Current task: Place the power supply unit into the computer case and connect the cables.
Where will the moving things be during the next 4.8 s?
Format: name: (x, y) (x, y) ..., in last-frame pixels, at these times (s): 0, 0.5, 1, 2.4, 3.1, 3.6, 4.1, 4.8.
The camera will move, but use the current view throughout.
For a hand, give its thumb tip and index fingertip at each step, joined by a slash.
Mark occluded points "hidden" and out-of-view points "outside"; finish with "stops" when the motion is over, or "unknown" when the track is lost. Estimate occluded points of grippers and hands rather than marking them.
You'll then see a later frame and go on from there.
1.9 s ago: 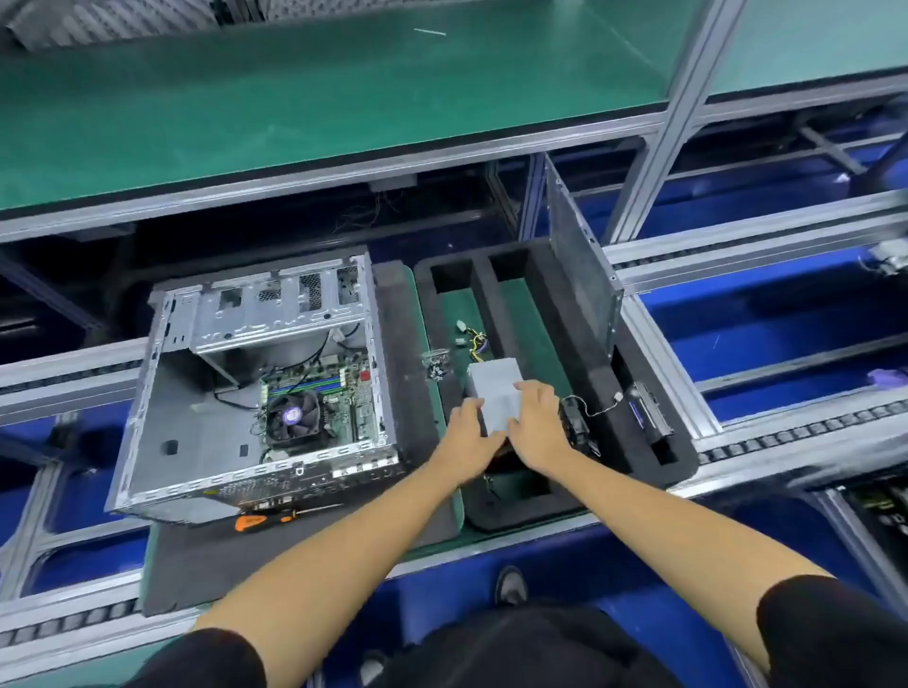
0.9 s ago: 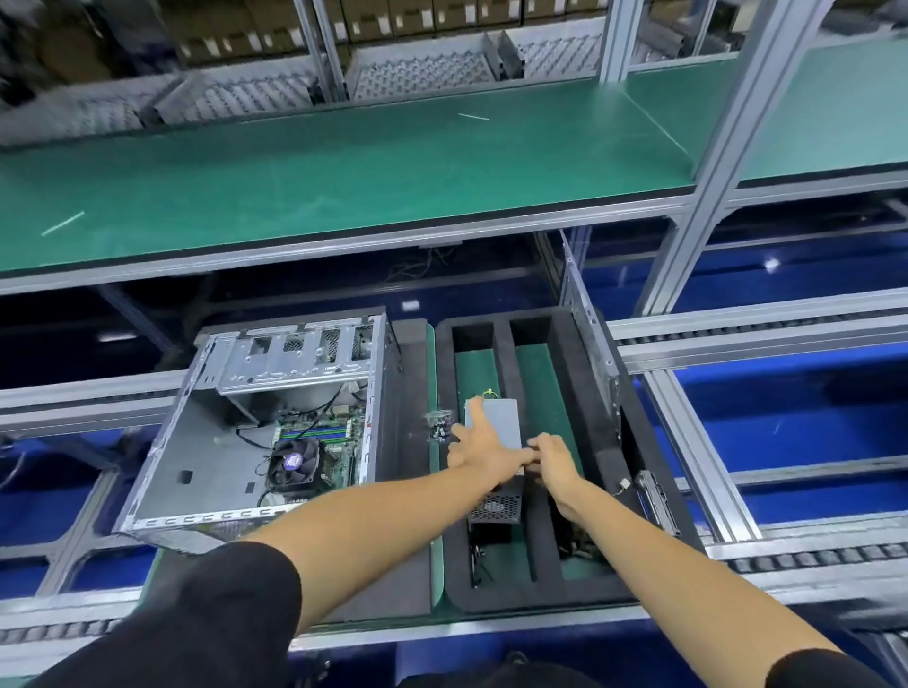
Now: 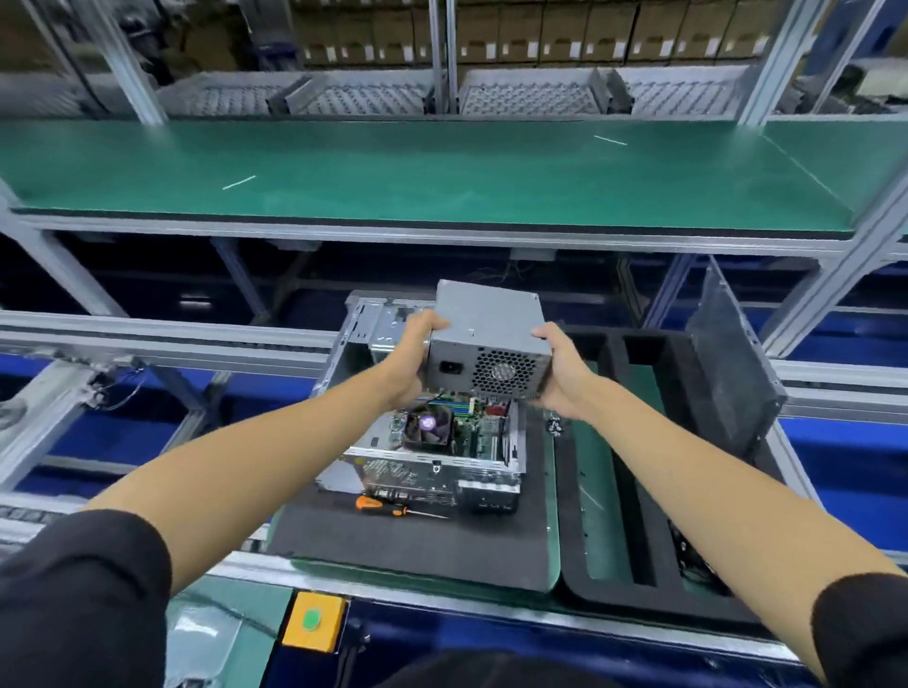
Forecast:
gray power supply unit with cables: (487, 343) (398, 380) (375, 405) (356, 415) stops
left hand: (450, 326)/(454, 334) (364, 385)/(370, 383) (361, 373)/(371, 368) (387, 389)/(369, 366) (388, 370)/(373, 360) (376, 378)/(375, 349) (376, 379)/(360, 368) (375, 371)/(362, 363)
right hand: (525, 335)/(512, 343) (413, 368)/(445, 354) (361, 380)/(413, 365) (403, 354)/(403, 345) (407, 353)/(409, 344) (403, 352)/(401, 345) (410, 349)/(408, 341) (410, 351)/(408, 340)

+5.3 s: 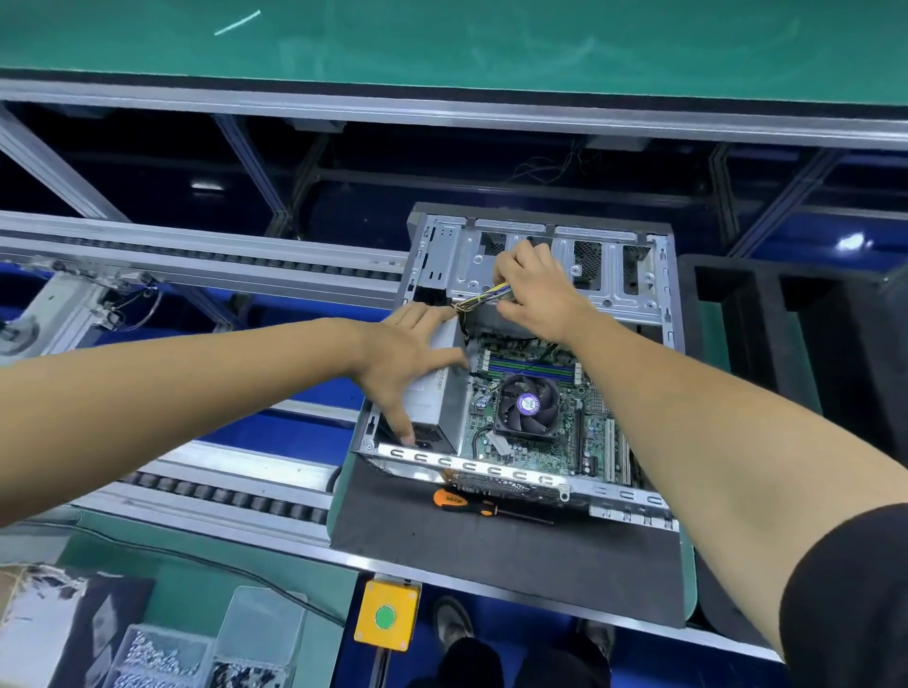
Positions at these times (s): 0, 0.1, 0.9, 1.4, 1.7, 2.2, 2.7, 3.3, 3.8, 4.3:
gray power supply unit with cables: (428, 390) (430, 389) (421, 395) (412, 409) (415, 410) (415, 408) (413, 403) (440, 419) stops
left hand: (415, 441)/(463, 364) (410, 440)/(456, 367) (434, 415)/(459, 381) (470, 378)/(455, 359) (467, 348)/(452, 352) (460, 331)/(434, 345) (468, 338)/(479, 309) (527, 341)/(506, 340) (519, 336)/(500, 333) (537, 329)/(519, 334)
right hand: (503, 300)/(503, 285) (502, 301)/(502, 284) (506, 301)/(503, 285) (505, 300)/(503, 287) (504, 300)/(503, 288) (501, 310)/(503, 308) (505, 342)/(503, 340) (551, 332)/(551, 344) (559, 335)/(571, 356) (584, 351)/(581, 359)

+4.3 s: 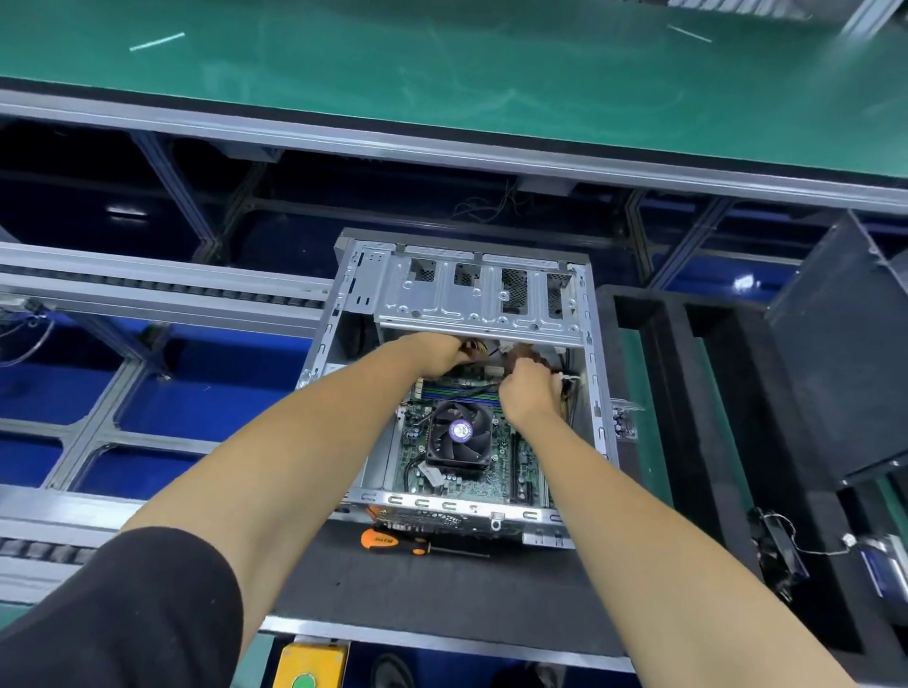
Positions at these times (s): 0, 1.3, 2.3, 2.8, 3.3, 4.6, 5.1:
left hand: (469, 355)/(452, 361) (495, 360)/(498, 356) unknown
right hand: (515, 377)/(513, 384) (515, 410)/(519, 384) stops

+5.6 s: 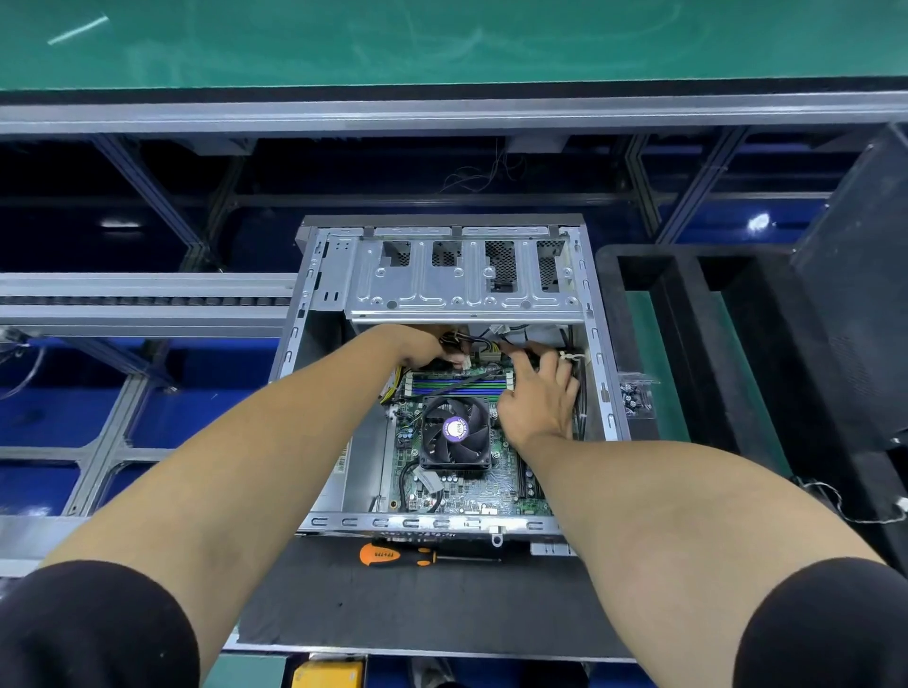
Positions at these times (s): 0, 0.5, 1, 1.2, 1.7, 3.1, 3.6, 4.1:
left hand: (452, 362)/(440, 358) (439, 347)/(435, 354) (459, 350)/(453, 340) (461, 350)/(453, 336) (462, 354)/(456, 341) (477, 355)/(458, 355) (450, 349)/(457, 347) (470, 350)/(460, 357)

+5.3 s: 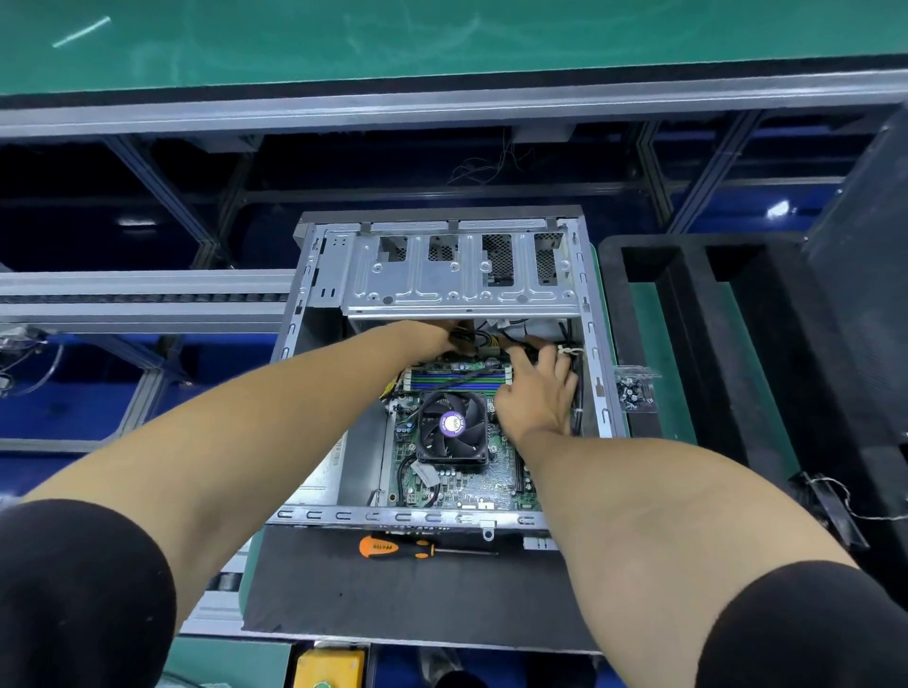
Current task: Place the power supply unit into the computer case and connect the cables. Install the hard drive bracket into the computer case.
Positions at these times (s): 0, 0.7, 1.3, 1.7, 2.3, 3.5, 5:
hard drive in bracket: hidden hidden outside outside outside hidden (693, 465)
left hand: (459, 346)/(453, 347) (457, 376)/(437, 352) (474, 345)/(449, 371) (411, 341)/(409, 351) (409, 353)/(411, 351) outside/(885, 491) (670, 473)/(633, 438)
right hand: (512, 389)/(512, 351) (511, 389)/(509, 363) (511, 343)/(507, 352) (507, 356)/(502, 351) (493, 385)/(493, 360) outside (741, 519)/(762, 490)

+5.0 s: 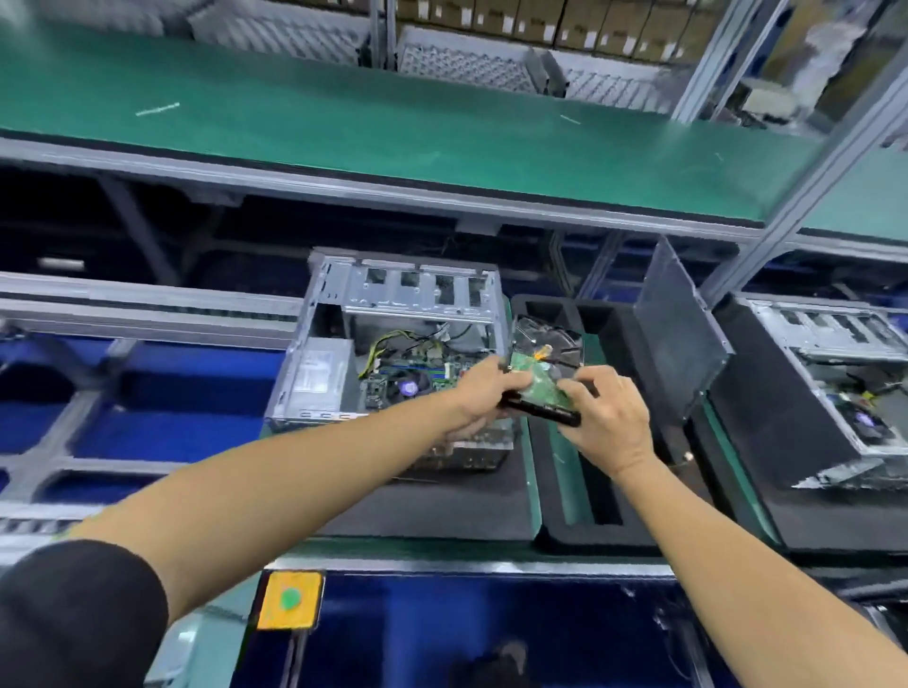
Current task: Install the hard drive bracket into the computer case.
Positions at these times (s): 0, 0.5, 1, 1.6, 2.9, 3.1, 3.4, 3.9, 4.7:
hard drive in bracket: (542, 380) (446, 377) (452, 357) (453, 350) (459, 327) (459, 327) (459, 327) (459, 327) hidden
black case fan: (642, 470) (642, 470) (642, 470) (642, 470) (642, 470) (642, 470) (646, 484) (657, 471) (525, 305)
left hand: (530, 381)/(516, 374) (438, 366)/(435, 370) (430, 331)/(443, 345) (435, 320)/(442, 332) (450, 326)/(445, 339) (518, 326)/(508, 340) (582, 346)/(575, 353) (588, 370)/(586, 375) (530, 299)/(511, 288)
right hand: (564, 408)/(567, 382) (466, 405)/(469, 378) (464, 381)/(465, 350) (468, 368)/(466, 339) (494, 361)/(499, 352) (552, 393)/(562, 386) (634, 476)/(645, 466) (648, 440)/(653, 440) (571, 309)/(578, 283)

